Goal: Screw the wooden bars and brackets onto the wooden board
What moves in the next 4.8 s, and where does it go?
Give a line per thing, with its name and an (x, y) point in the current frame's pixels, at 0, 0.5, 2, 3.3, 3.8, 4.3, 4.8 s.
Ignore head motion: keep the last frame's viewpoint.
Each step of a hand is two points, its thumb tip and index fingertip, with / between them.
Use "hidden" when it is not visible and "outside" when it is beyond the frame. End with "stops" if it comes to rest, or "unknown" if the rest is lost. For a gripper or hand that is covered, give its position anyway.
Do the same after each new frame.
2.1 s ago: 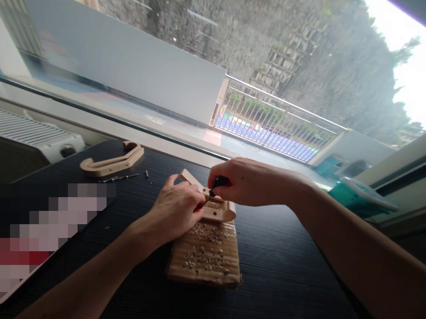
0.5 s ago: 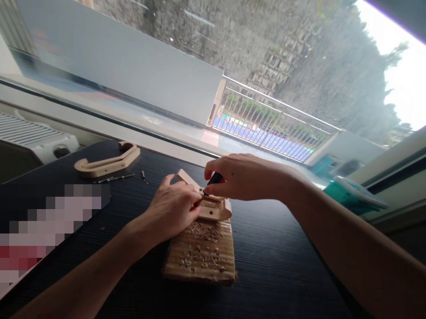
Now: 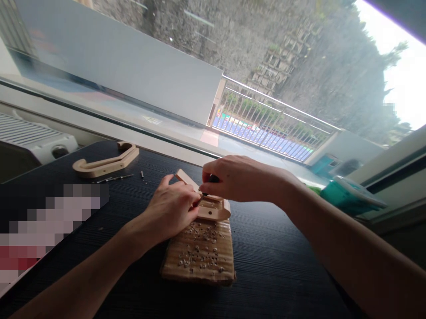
right hand: (207, 185)/(209, 186) (205, 185)/(209, 189) (206, 188)/(208, 194) (207, 189)/(202, 186) (201, 186)/(204, 190) (205, 189)/(210, 194) (209, 189)/(216, 194)

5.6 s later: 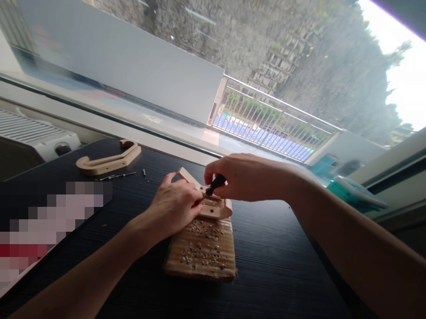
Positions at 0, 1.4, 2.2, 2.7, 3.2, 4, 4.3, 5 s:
black-handled screwdriver: (215, 183) (214, 171) (216, 174) (212, 173) (217, 174) (215, 175) (212, 172) (220, 175)
right hand: (218, 192)/(210, 191) (207, 178)/(204, 166) (210, 179)/(206, 170) (207, 178)/(201, 164) (211, 179)/(207, 174) (214, 180)/(202, 172) (206, 176)/(204, 170) (215, 177)/(205, 168)

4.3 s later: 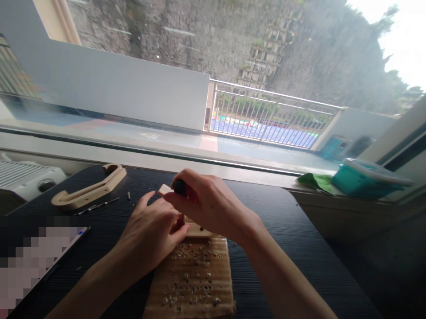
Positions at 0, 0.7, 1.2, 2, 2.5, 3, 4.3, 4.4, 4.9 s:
black-handled screwdriver: (180, 190) (190, 192) (185, 191) (180, 194) (179, 194) (180, 194) (183, 195) (179, 197) (181, 193)
left hand: (184, 222)/(181, 231) (183, 222)/(184, 228) (186, 221)/(185, 226) (184, 222)/(185, 226) (185, 223)/(188, 220) (185, 224)/(187, 223) (184, 222)/(184, 222) stops
right hand: (169, 198)/(171, 189) (181, 197)/(171, 186) (172, 198)/(168, 188) (177, 200)/(162, 186) (176, 201)/(163, 188) (175, 202)/(168, 191) (175, 202)/(163, 191) (174, 202)/(162, 197) (165, 196)/(168, 195)

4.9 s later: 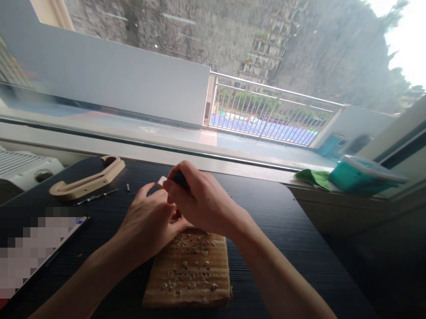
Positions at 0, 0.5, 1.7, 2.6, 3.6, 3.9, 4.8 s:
black-handled screwdriver: (180, 183) (182, 189) (183, 206) (187, 207) (180, 209) stops
left hand: (182, 214)/(184, 211) (184, 212)/(183, 214) (183, 215)/(183, 220) (174, 216)/(178, 228) (178, 218)/(180, 227) stops
right hand: (164, 185)/(167, 185) (176, 199)/(175, 199) (188, 211)/(195, 218) (192, 210)/(197, 222) (182, 212)/(189, 217) (183, 213)/(188, 215) (181, 216)/(178, 211)

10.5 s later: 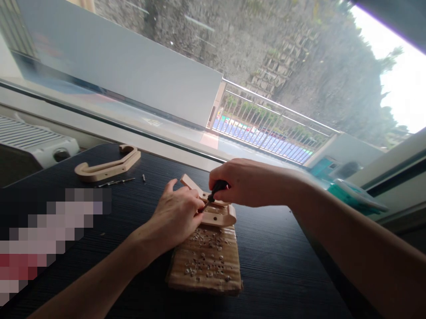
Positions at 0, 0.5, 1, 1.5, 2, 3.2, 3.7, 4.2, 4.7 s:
black-handled screwdriver: (217, 188) (218, 187) (221, 188) (217, 190) (217, 188) (221, 194) (231, 193) (228, 192) (214, 196)
left hand: (204, 211)/(201, 218) (203, 211)/(200, 218) (203, 211)/(200, 218) (203, 211)/(199, 218) (204, 211)/(200, 219) (203, 212)/(203, 216) (203, 212)/(205, 217) (207, 210)/(203, 213) (207, 210)/(206, 211)
right hand: (220, 196)/(217, 197) (215, 193)/(216, 195) (224, 196)/(220, 198) (220, 195)/(215, 200) (218, 197)/(212, 196) (220, 191)/(222, 203) (232, 188)/(229, 199) (225, 191)/(220, 202) (221, 196)/(218, 207)

